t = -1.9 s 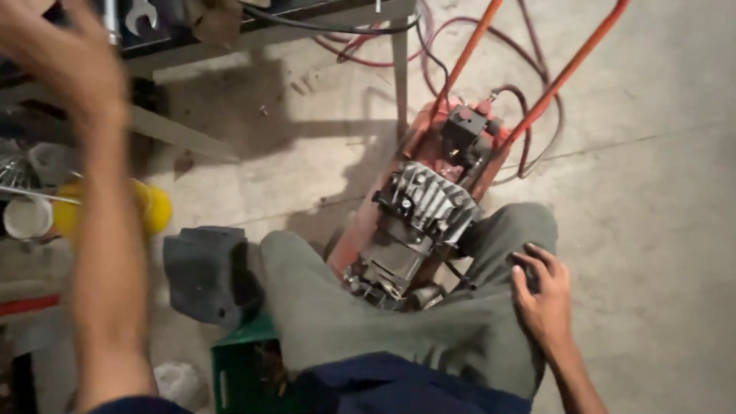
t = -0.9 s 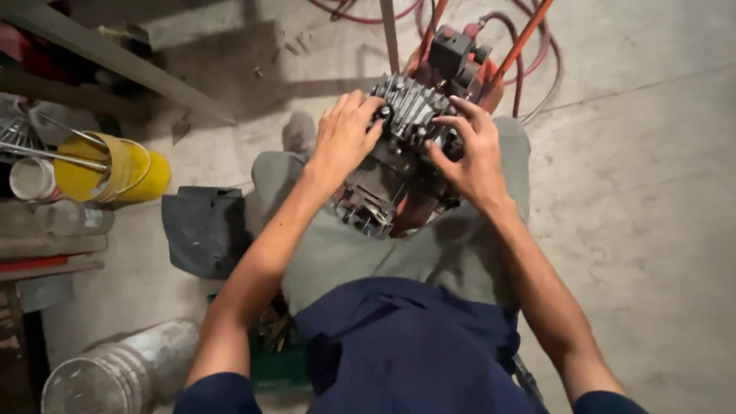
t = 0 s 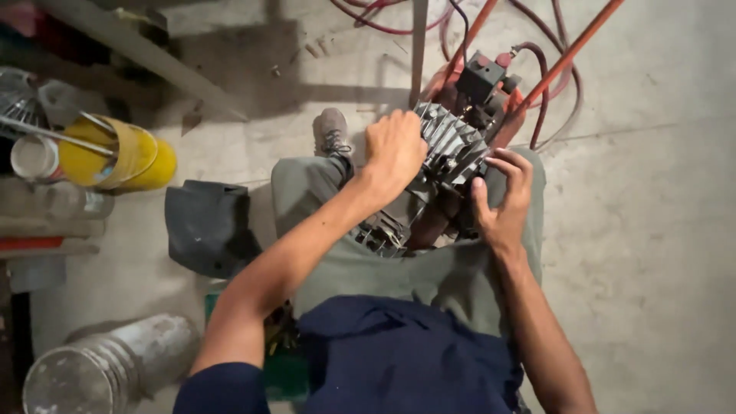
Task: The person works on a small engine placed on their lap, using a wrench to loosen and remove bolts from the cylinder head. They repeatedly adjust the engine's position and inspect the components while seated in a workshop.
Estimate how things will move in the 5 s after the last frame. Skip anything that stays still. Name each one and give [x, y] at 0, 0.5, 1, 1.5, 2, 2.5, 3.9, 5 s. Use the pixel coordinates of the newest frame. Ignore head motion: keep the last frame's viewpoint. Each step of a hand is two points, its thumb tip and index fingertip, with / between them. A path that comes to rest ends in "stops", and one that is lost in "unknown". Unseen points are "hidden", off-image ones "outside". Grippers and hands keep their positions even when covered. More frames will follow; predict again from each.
right hand: [475, 179]/[487, 159] [475, 178]/[482, 163] [483, 178]/[487, 169] [482, 178]/[485, 170] [484, 179]/[486, 172] [485, 179]/[485, 174] [485, 186]/[485, 181] [486, 183]/[486, 180]

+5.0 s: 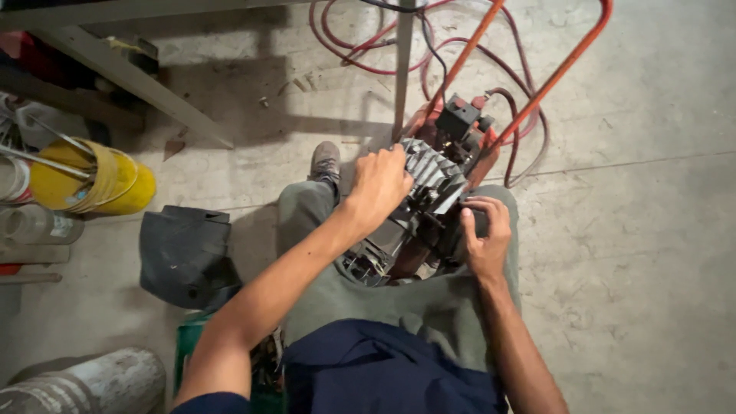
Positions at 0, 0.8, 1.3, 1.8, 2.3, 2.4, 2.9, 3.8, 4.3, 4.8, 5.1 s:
left hand: [404, 171]/[393, 161] [400, 172]/[391, 160] [405, 171]/[393, 149] [407, 170]/[391, 152] [403, 171]/[391, 179] [405, 169]/[390, 178] [407, 169]/[386, 171] [410, 143]/[408, 134] [412, 135]/[414, 127] [411, 126]/[410, 120] [411, 152]/[418, 118]
right hand: [464, 209]/[464, 207] [464, 208]/[462, 206] [465, 207]/[462, 207] [464, 207]/[464, 206] [466, 208]/[464, 208] [466, 207]/[464, 207] [468, 208]/[466, 209] [466, 180]/[469, 162] [451, 158]/[463, 154] [446, 154]/[446, 146] [473, 161]/[473, 146]

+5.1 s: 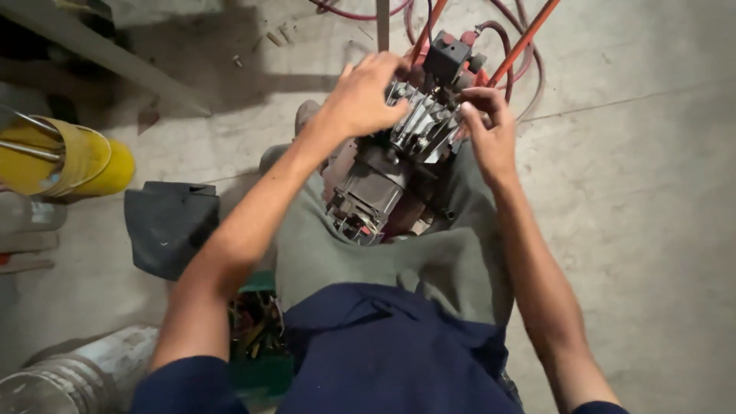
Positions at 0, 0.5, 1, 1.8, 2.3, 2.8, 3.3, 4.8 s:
left hand: [399, 106]/[405, 67] [382, 86]/[400, 79] [341, 108]/[336, 92] [326, 162]/[319, 147] [323, 164]/[317, 147] [320, 165]/[314, 149] [383, 107]/[378, 83] [397, 87]/[388, 73]
right hand: [466, 110]/[465, 93] [416, 113]/[420, 77] [402, 98]/[389, 79] [394, 87]/[397, 88] [398, 89]/[391, 78] [397, 94]/[393, 82] [473, 92]/[475, 82] [467, 107]/[465, 108]

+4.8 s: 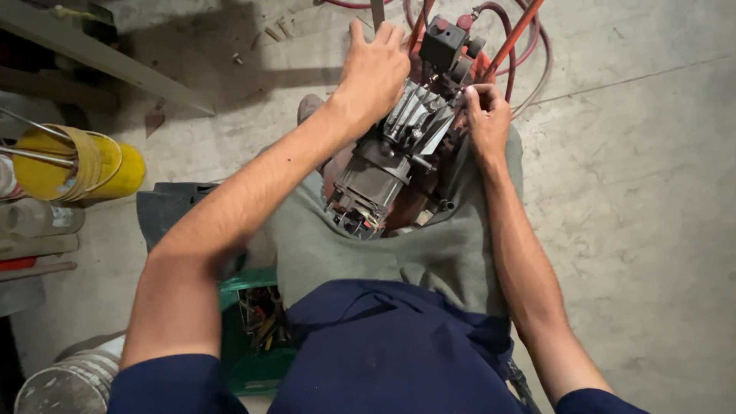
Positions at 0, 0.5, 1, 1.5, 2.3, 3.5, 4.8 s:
silver cylinder head bolt: [408, 84] [412, 84] hidden hidden [404, 89] [392, 96] [392, 96]
left hand: [394, 75]/[384, 60] [392, 74]/[391, 63] [394, 76]/[392, 58] [392, 80]/[395, 66] [395, 94]/[387, 73] [374, 61]/[366, 46] [362, 137]/[361, 122]
right hand: [470, 91]/[467, 93] [471, 93]/[469, 96] [473, 93]/[470, 94] [475, 95]/[472, 95] [475, 95]/[472, 96] [422, 225]/[407, 224] [413, 159]/[416, 141]

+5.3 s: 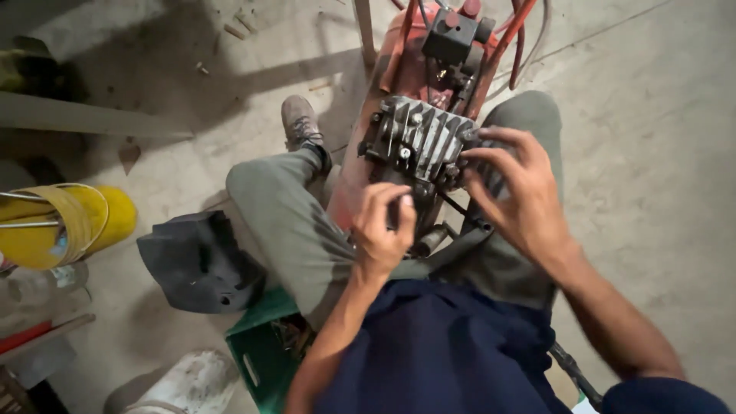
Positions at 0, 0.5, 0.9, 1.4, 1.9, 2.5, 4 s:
left hand: [408, 197]/[408, 189] [444, 222]/[446, 173] [449, 212]/[461, 165] [440, 208]/[453, 166] [444, 207]/[449, 161] [450, 217]/[457, 165] [443, 210]/[452, 172]
right hand: [468, 173]/[464, 157] [456, 231]/[457, 184] [455, 229]/[458, 178] [454, 229]/[459, 177] [447, 229]/[463, 177] [444, 228]/[458, 179] [438, 222]/[460, 171]

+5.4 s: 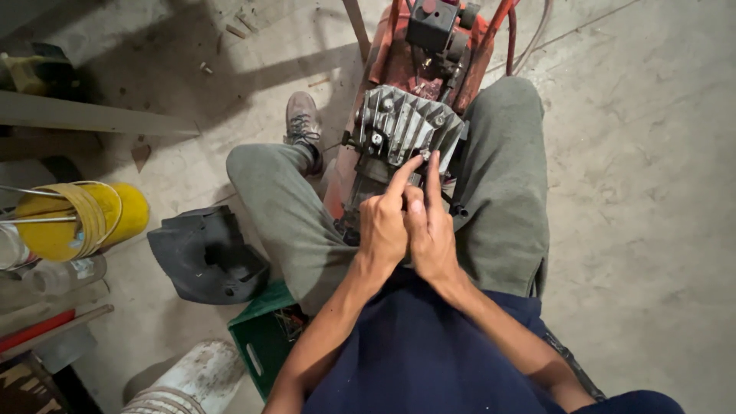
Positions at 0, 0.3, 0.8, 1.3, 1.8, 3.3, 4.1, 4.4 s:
left hand: [422, 203]/[419, 159] [419, 195]/[426, 158] [415, 188]/[424, 150] [408, 186]/[423, 154] [409, 183]/[425, 150] [407, 183]/[423, 149] [434, 119]/[428, 105] [436, 115]/[428, 98]
right hand: [410, 201]/[433, 152] [411, 201]/[435, 152] [408, 211]/[431, 160] [416, 205]/[436, 157] [413, 202]/[432, 154] [415, 200]/[431, 149] [485, 127]/[475, 118] [479, 126]/[470, 120]

